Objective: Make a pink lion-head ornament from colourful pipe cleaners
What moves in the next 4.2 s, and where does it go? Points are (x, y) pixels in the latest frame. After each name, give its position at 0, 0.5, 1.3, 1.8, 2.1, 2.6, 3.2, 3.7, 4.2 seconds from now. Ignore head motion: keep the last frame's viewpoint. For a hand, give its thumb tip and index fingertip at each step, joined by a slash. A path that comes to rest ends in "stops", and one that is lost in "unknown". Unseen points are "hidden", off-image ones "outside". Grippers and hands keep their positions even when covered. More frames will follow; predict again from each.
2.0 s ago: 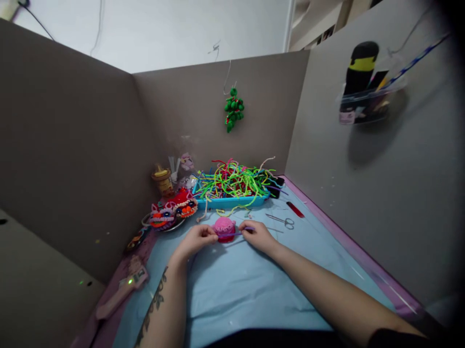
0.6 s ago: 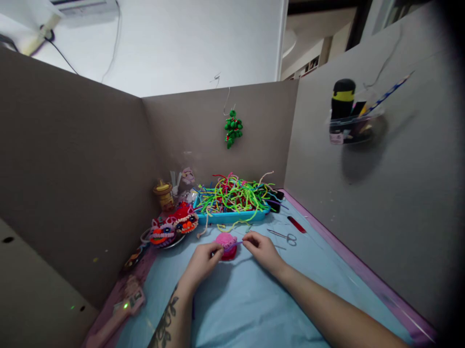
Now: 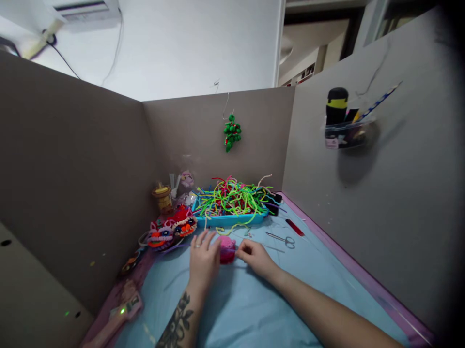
purple pipe cleaner: (231, 250) (178, 268) (185, 272) (190, 271) (197, 267) (198, 266) (200, 266) (200, 262) (202, 254)
thin translucent white stick: (272, 247) (261, 248) (247, 248) (233, 245) (234, 249) stops
left hand: (219, 248)/(225, 243) (225, 252)/(229, 250) (222, 247)/(226, 243) (225, 248)/(229, 248) (234, 255)/(238, 256) (236, 256)/(240, 261) (238, 252)/(240, 259) (232, 254)/(238, 252) (230, 252)/(233, 260)
right hand: (237, 252)/(242, 255) (259, 227)/(257, 232) (249, 251)/(246, 246) (242, 247)/(236, 246) (240, 252)/(234, 248) (241, 254)/(234, 251) (243, 255)/(234, 252) (241, 255)/(234, 251) (238, 256)/(231, 249)

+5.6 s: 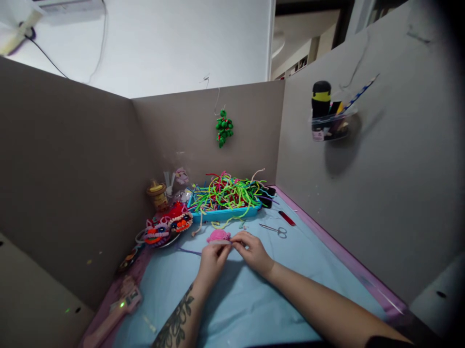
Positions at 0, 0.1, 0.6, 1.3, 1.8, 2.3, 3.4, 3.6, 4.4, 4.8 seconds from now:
purple pipe cleaner: (198, 253) (197, 256) (197, 256) (196, 262) (197, 265) (197, 265) (194, 272) (194, 275) stops
right hand: (234, 244)/(230, 243) (234, 245)/(228, 243) (236, 243)/(229, 243) (238, 244)/(233, 245) (237, 244)/(235, 244) (235, 247)/(235, 251) (233, 243)/(235, 246) (234, 241)/(236, 242) (236, 244)/(239, 246) (235, 247)/(236, 243)

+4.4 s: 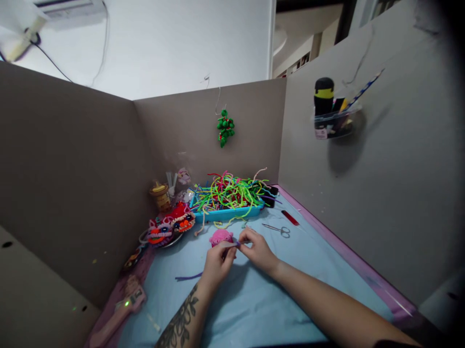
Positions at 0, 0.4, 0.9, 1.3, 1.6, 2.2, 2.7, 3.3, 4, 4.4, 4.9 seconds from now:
purple pipe cleaner: (197, 276) (197, 276) (197, 269) (196, 272) (196, 274) (236, 242) (237, 245) (236, 244) (238, 240) (238, 244) (237, 246)
right hand: (238, 243)/(241, 246) (237, 247)/(238, 243) (235, 243)/(236, 252) (236, 242)/(238, 245) (237, 241)/(238, 244) (238, 242)/(239, 244) (239, 246)/(238, 247) (236, 246)/(234, 252) (239, 240)/(240, 242) (239, 242)/(241, 243) (241, 246)/(242, 249)

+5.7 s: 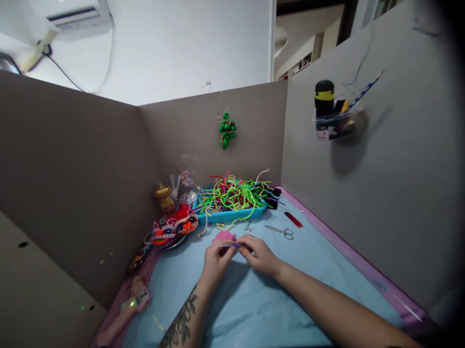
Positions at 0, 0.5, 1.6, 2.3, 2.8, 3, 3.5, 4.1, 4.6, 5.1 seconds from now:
right hand: (240, 250)/(234, 246) (243, 237)/(244, 248) (241, 239)/(241, 246) (240, 243)/(242, 245) (244, 245)/(246, 247) (246, 246)/(247, 248) (243, 249)/(242, 250) (241, 246)/(238, 251) (243, 241)/(242, 249) (243, 239)/(242, 244)

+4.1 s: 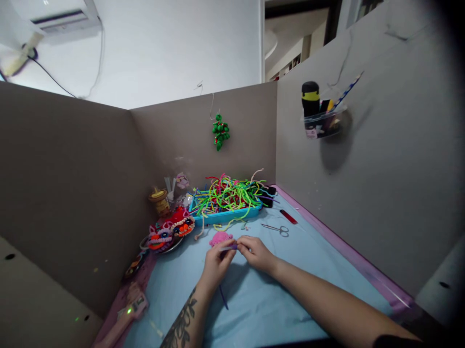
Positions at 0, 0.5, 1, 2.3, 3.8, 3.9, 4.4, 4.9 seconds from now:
thin translucent white stick: (230, 247) (232, 243) (233, 240) (232, 248) (234, 239) (234, 239) (231, 244) (233, 246)
right hand: (237, 246)/(235, 251) (239, 241)/(238, 250) (239, 239)/(238, 244) (240, 246)/(240, 251) (241, 240)/(238, 242) (241, 241)/(239, 243) (241, 244)/(242, 248) (237, 249)/(234, 242)

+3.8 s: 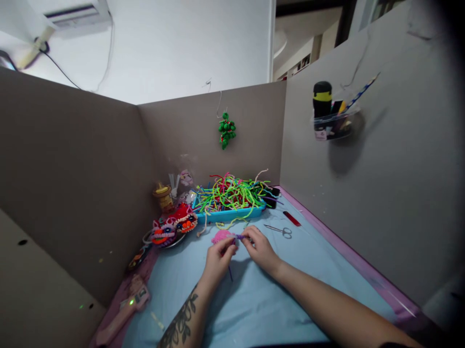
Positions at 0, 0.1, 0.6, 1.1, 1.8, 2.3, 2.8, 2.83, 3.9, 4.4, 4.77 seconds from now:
right hand: (244, 238)/(241, 241) (244, 239)/(242, 241) (244, 243)/(245, 247) (240, 247)/(237, 241) (243, 239)/(240, 245) (243, 241)/(241, 243) (244, 243)/(245, 244) (244, 243)/(245, 244) (240, 248)/(240, 240) stops

